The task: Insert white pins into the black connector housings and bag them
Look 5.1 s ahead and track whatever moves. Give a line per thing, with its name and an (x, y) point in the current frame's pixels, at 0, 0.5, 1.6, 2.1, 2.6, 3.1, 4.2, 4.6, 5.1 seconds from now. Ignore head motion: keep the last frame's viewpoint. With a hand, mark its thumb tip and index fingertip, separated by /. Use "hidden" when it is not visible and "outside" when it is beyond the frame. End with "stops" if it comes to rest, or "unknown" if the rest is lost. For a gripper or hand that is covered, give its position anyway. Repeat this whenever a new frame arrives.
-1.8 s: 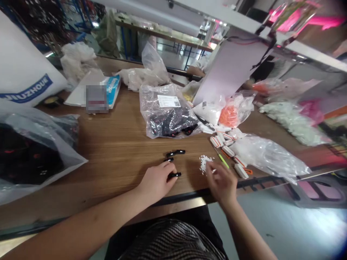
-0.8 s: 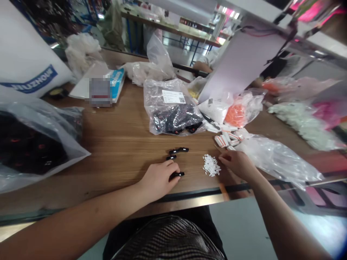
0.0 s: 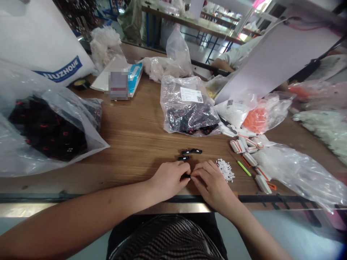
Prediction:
black connector housing: (186, 176) (186, 176) (190, 172) (186, 172) (165, 153) stops
left hand: (213, 176)/(213, 175) (212, 176)/(213, 176) (212, 175)/(215, 174) (209, 174)/(210, 173) (191, 153)/(190, 150) (207, 115)/(205, 119) (222, 123)/(223, 123) (209, 131)/(213, 128) (219, 132)/(216, 128)
right hand: (220, 175)/(218, 178) (221, 181)/(214, 179) (251, 154)/(249, 157) (252, 156)/(257, 164) (249, 154)/(247, 157) (249, 154)/(247, 156) stops

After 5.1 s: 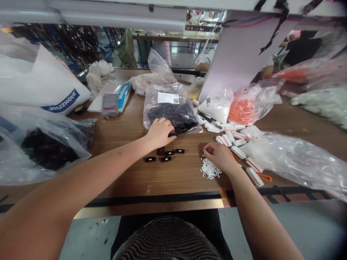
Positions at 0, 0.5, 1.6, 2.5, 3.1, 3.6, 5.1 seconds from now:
left hand: (201, 134)/(199, 131) (195, 132)/(193, 131) (192, 189)/(193, 189) stops
right hand: (233, 149)/(232, 151) (233, 149)/(232, 151) (198, 187)/(198, 189) (199, 190)/(194, 188) (234, 155)/(233, 158) (235, 153)/(237, 157) (197, 192)/(195, 193)

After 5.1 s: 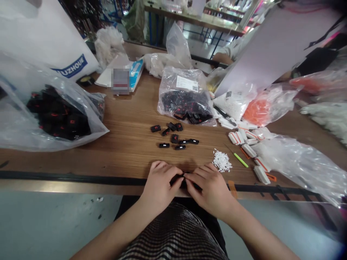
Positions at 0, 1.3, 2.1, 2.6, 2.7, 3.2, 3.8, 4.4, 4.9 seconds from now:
black connector housing: (180, 177) (164, 151) stops
black connector housing: (175, 138) (192, 167) (190, 169) (191, 170) (191, 170) (190, 170) (187, 171) stops
left hand: (206, 176)/(208, 176) (209, 180)/(212, 173) (212, 173)/(217, 169) (212, 173)/(218, 170) (212, 173)/(218, 170) (212, 174)/(216, 170) (211, 174)/(213, 172) stops
right hand: (214, 179)/(209, 179) (220, 169)/(221, 167) (233, 159)/(228, 161) (249, 144)/(247, 149) (250, 144)/(248, 148) (247, 146)/(247, 151) (220, 171)/(221, 176) (219, 173)/(215, 176) (219, 171)/(216, 173)

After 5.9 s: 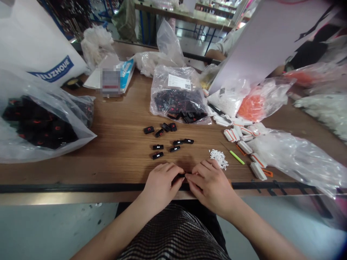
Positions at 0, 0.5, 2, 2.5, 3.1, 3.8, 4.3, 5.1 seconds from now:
black connector housing: (182, 176) (185, 173) (182, 176) (183, 176) (177, 155) stops
black connector housing: (173, 126) (173, 126) (173, 126) (173, 126) (173, 126) (181, 138) (184, 174) (186, 174)
left hand: (206, 176)/(208, 174) (206, 176)/(208, 175) (207, 176)/(208, 175) (207, 175)/(208, 175) (204, 173)/(203, 176) (203, 172)/(204, 165) (210, 177)/(215, 170) (209, 175)/(212, 173)

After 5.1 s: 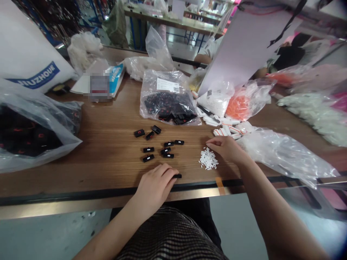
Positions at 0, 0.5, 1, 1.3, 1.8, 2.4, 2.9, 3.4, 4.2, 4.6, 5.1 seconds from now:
black connector housing: (176, 176) (176, 176) (176, 177) (175, 177) (176, 177) (176, 177) (172, 179) (170, 179) (170, 180) (171, 179) (176, 177)
right hand: (236, 142)/(234, 144) (239, 140)/(239, 145) (236, 144)/(235, 146) (234, 144)/(233, 147) (233, 142)/(231, 143) (234, 142)/(234, 145) (206, 172)/(207, 176) (202, 175)/(203, 179) (204, 177)/(202, 179) (204, 181)/(200, 180) (239, 144)/(240, 152)

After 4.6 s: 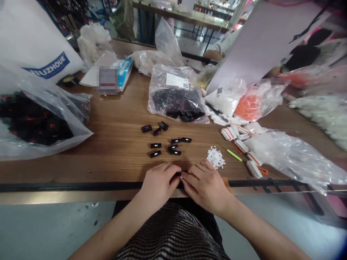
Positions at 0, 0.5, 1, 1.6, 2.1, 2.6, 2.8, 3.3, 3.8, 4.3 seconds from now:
black connector housing: (178, 174) (183, 172) (183, 172) (182, 174) (180, 174) (180, 175) (180, 175) (182, 174) (175, 160) (175, 160)
right hand: (211, 178)/(207, 177) (247, 144)/(248, 151) (247, 143)/(248, 150) (219, 164)/(220, 169) (211, 171)/(213, 176) (214, 175)/(211, 177) (213, 178)/(213, 181) (215, 174)/(213, 169) (206, 155)/(206, 154) (191, 124)/(192, 125)

